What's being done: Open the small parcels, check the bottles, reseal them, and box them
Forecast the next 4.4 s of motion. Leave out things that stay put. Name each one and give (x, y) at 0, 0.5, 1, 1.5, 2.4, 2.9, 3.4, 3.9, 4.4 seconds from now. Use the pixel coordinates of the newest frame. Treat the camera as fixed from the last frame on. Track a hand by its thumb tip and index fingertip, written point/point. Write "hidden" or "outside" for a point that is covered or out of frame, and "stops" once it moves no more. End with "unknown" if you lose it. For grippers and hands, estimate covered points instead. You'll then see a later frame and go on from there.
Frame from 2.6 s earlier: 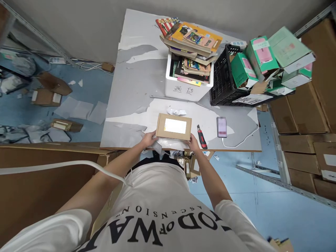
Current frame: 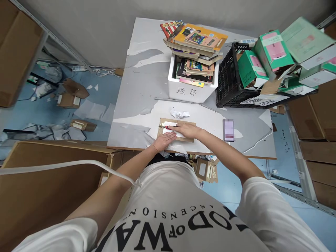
small brown cardboard parcel with white label: (176, 130) (176, 131) (176, 131) (177, 130) (178, 129) (179, 130) (177, 128) (174, 122) (171, 120)
red and black utility knife: (172, 128) (172, 128) (184, 131) (211, 134) (202, 139) (203, 151) (196, 145) (192, 118) (186, 122)
left hand: (169, 141)/(177, 137) (169, 141)/(177, 138) (169, 141)/(177, 138) (170, 141)/(177, 138) (175, 140)/(174, 120) (174, 141)/(174, 120) (163, 118)/(163, 115) (161, 134)/(158, 131) (164, 137)/(164, 134)
right hand: (178, 132)/(167, 128) (178, 133)/(167, 129) (191, 133)/(179, 131) (222, 140)/(207, 132) (202, 145)/(204, 135) (204, 157)/(201, 147) (195, 147)/(197, 144) (190, 118)/(193, 117) (184, 125)/(187, 121)

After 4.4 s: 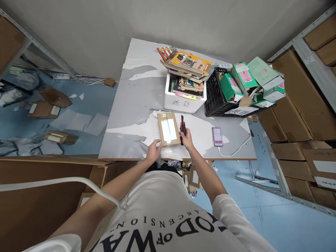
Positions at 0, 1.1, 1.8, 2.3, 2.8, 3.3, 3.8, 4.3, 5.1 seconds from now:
red and black utility knife: (183, 130) (181, 151) (191, 127) (194, 131) (191, 144) (193, 143) (195, 147) (197, 141) hidden
left hand: (162, 145)/(162, 142) (168, 116)/(168, 114) (155, 134)/(153, 134) (154, 138)/(151, 126) (170, 144)/(170, 123) (170, 142)/(170, 123) (170, 142)/(170, 122) (171, 143)/(171, 126) (165, 148)/(169, 139)
right hand: (181, 132)/(183, 129) (181, 151)/(182, 148) (189, 127)/(191, 125) (193, 134)/(193, 130) (191, 145)/(193, 136) (193, 146)/(193, 136) (196, 153)/(192, 143) (196, 147)/(197, 141) (178, 130)/(175, 124)

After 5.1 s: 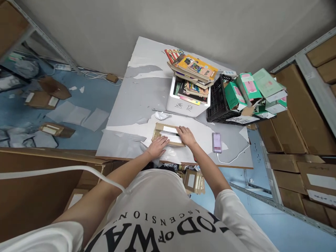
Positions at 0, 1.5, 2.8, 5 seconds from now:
left hand: (164, 151)/(169, 142) (163, 140)/(162, 142) (160, 146)/(156, 127) (158, 139)/(160, 139)
right hand: (179, 133)/(177, 128) (176, 140)/(175, 141) (170, 143)/(172, 129) (172, 136)/(169, 135)

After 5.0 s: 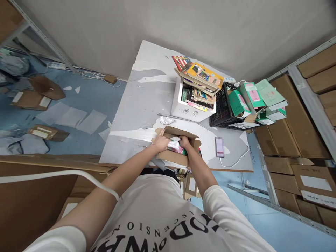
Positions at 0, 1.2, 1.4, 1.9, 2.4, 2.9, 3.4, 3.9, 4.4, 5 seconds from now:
small brown cardboard parcel with white label: (177, 145) (179, 143) (179, 143) (179, 143) (180, 143) (178, 142) (179, 142) (178, 130) (179, 123) (178, 122)
crumpled white packing paper: (174, 143) (127, 132) (125, 137) stops
green and white product box: (182, 150) (182, 150) (174, 144) (175, 142) (178, 143) (179, 139) (177, 140) (200, 134) (184, 154) (181, 150)
left hand: (166, 145)/(168, 145) (135, 135)/(130, 131) (130, 139)/(125, 138) (155, 146)/(150, 133) (164, 151)/(166, 151) (166, 150)/(166, 151) (167, 152)/(169, 150) (169, 140)/(172, 136) (167, 143)/(173, 127) (177, 159)/(182, 142)
right hand: (178, 141)/(176, 140) (159, 142)/(161, 132) (173, 145)/(171, 136) (171, 147)/(163, 138) (169, 145)/(166, 137) (178, 146)/(177, 136) (177, 146)/(177, 138) (206, 145)/(216, 138) (186, 161)/(188, 155) (184, 158)/(185, 154)

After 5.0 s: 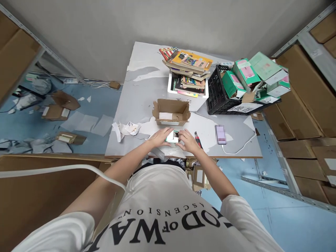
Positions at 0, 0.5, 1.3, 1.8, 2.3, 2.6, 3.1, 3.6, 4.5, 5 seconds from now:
green and white product box: (173, 137) (172, 138) (173, 137) (174, 135) (174, 136) (166, 136) stops
cream bottle with metal cap: hidden (172, 137) (171, 135) (169, 135) (170, 129) (175, 125) (175, 133) (182, 135) (174, 136) (174, 135)
left hand: (171, 146)/(175, 130) (169, 146)/(167, 137) (172, 143)/(171, 130) (171, 142)/(170, 130) (174, 145)/(169, 125) (167, 143)/(165, 126) (166, 153)/(166, 143) (168, 153)/(170, 140) (164, 152)/(170, 144) (162, 150)/(167, 143)
right hand: (176, 145)/(177, 141) (177, 138)/(176, 138) (169, 138)/(174, 133) (169, 139)/(172, 133) (182, 127)/(184, 118) (192, 115)/(195, 108) (194, 117)/(191, 112) (187, 123)/(196, 113) (182, 125)/(188, 116) (185, 124)/(187, 114)

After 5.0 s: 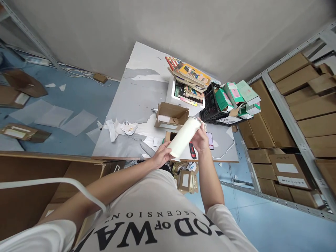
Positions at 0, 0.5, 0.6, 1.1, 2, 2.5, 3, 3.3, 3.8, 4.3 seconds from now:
cream bottle with metal cap: (185, 137) (184, 138) (183, 138) (184, 139) (194, 130) (188, 133) (184, 137) (177, 139) stops
left hand: (173, 150)/(174, 144) (177, 153)/(173, 142) (175, 149)/(173, 142) (176, 147)/(178, 145) (173, 149)/(164, 138) (176, 147)/(170, 130) (175, 148)/(172, 135) (174, 148)/(173, 135) (173, 147)/(169, 133) (172, 146)/(169, 133)
right hand: (198, 128)/(197, 120) (194, 127)/(196, 120) (198, 127)/(196, 120) (200, 125)/(199, 124) (206, 129)/(207, 120) (197, 134)/(198, 126) (187, 143)/(184, 135) (179, 149)/(176, 138) (173, 150)/(172, 139) (179, 136)/(177, 134)

